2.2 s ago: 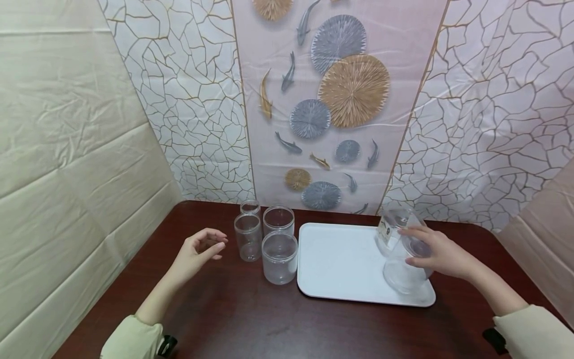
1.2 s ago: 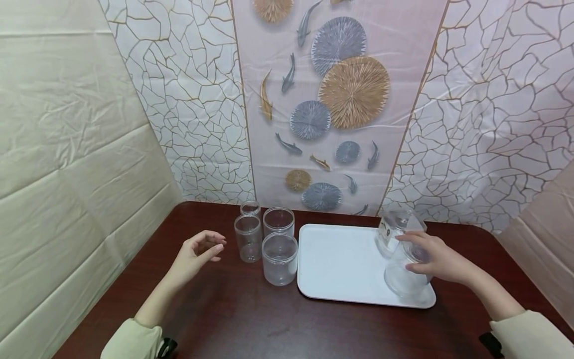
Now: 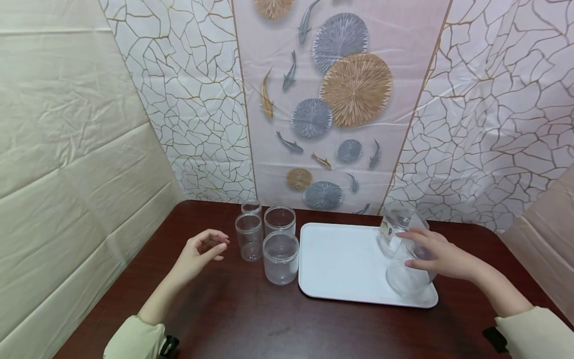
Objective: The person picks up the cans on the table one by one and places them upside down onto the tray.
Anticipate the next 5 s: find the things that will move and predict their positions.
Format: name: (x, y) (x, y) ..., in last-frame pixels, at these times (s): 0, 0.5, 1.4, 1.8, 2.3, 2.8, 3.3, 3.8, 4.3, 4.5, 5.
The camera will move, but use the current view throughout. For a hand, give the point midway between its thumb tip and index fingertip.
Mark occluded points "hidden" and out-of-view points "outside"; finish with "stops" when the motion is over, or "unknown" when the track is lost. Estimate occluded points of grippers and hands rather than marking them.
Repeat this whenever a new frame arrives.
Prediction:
left hand: (234, 242) (237, 242) (264, 243) (279, 245) (294, 249) (302, 246) (304, 247) stops
right hand: (404, 250) (404, 241) (395, 236) (389, 240) (377, 249) (370, 255) (363, 254) (357, 256) (352, 258) stops

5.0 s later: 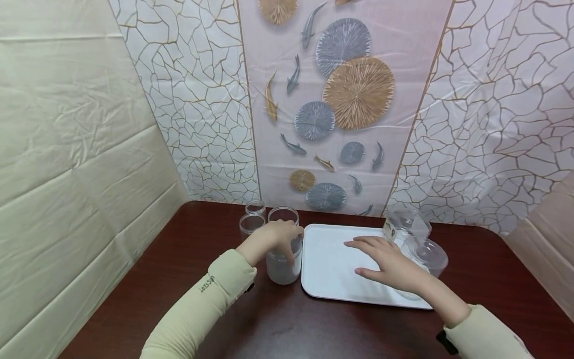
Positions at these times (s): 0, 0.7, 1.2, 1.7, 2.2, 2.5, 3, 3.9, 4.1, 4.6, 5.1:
wide clear plastic jar: (284, 259) (288, 254) (298, 248) (308, 237) (313, 223) (316, 217) (316, 220) (325, 227) (325, 229) (324, 232) (323, 234)
left hand: (304, 250) (307, 247) (310, 239) (313, 228) (309, 212) (308, 207) (305, 211) (314, 218) (314, 219) (313, 221) (310, 223)
right hand: (354, 255) (350, 247) (352, 237) (355, 227) (359, 215) (361, 211) (357, 210) (351, 215) (351, 216) (349, 219) (346, 221)

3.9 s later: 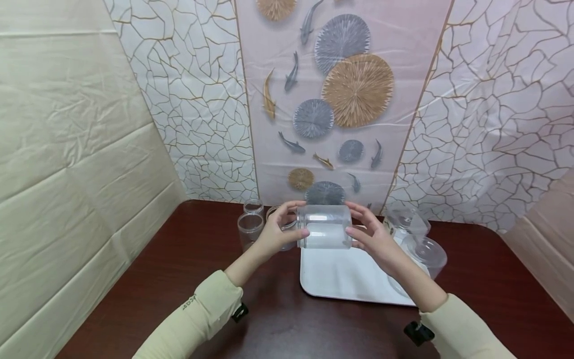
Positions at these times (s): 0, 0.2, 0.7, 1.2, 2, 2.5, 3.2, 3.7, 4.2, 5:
wide clear plastic jar: (324, 226) (324, 228) (322, 231) (322, 234) (324, 238) (324, 238) (329, 233) (335, 228) (339, 226) (352, 228)
left hand: (313, 217) (313, 218) (312, 220) (309, 222) (304, 227) (298, 231) (289, 239) (287, 241) stops

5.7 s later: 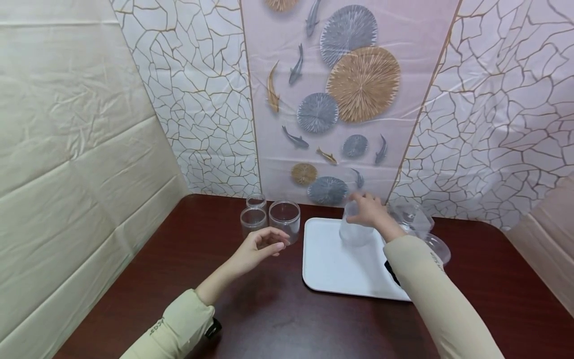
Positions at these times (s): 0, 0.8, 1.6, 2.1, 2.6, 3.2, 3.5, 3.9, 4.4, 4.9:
left hand: (291, 240) (292, 243) (288, 241) (286, 231) (272, 215) (272, 208) (270, 209) (266, 208) (269, 215) (271, 214)
right hand: (352, 208) (354, 210) (352, 209) (351, 203) (346, 196) (350, 190) (358, 185) (364, 192) (369, 205) (365, 215)

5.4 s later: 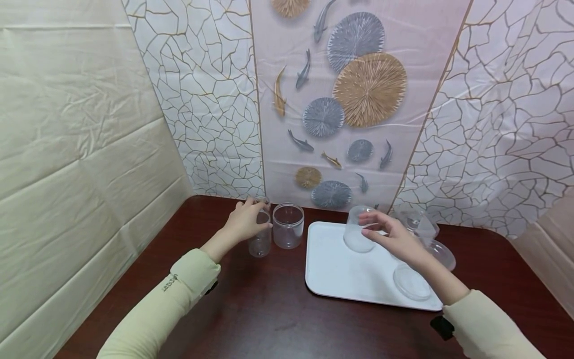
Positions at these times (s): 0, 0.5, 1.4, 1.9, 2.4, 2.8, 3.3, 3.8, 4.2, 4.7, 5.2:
tall slim clear plastic jar: (259, 234) (259, 236) (255, 246) (255, 244) (262, 234) (261, 224) (270, 216) (297, 211) (307, 203) (318, 205) (329, 209)
left hand: (276, 215) (275, 216) (269, 242) (269, 242) (273, 235) (276, 225) (284, 218) (301, 208) (297, 197) (306, 199) (316, 202)
right hand: (365, 223) (359, 225) (360, 228) (361, 227) (364, 225) (362, 225) (363, 224) (361, 215) (361, 205) (360, 200) (355, 201)

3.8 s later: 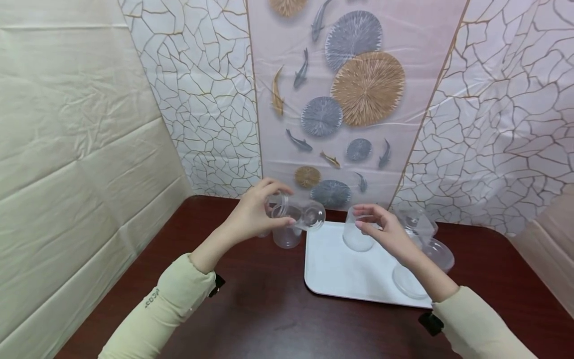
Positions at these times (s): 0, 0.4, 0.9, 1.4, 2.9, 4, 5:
tall slim clear plastic jar: (295, 210) (305, 203) (316, 205) (327, 209) (326, 217) (345, 225) (361, 238)
left hand: (300, 208) (295, 196) (305, 199) (315, 201) (315, 208) (297, 218) (276, 233)
right hand: (360, 214) (360, 205) (359, 199) (353, 201) (354, 212) (366, 213) (369, 223)

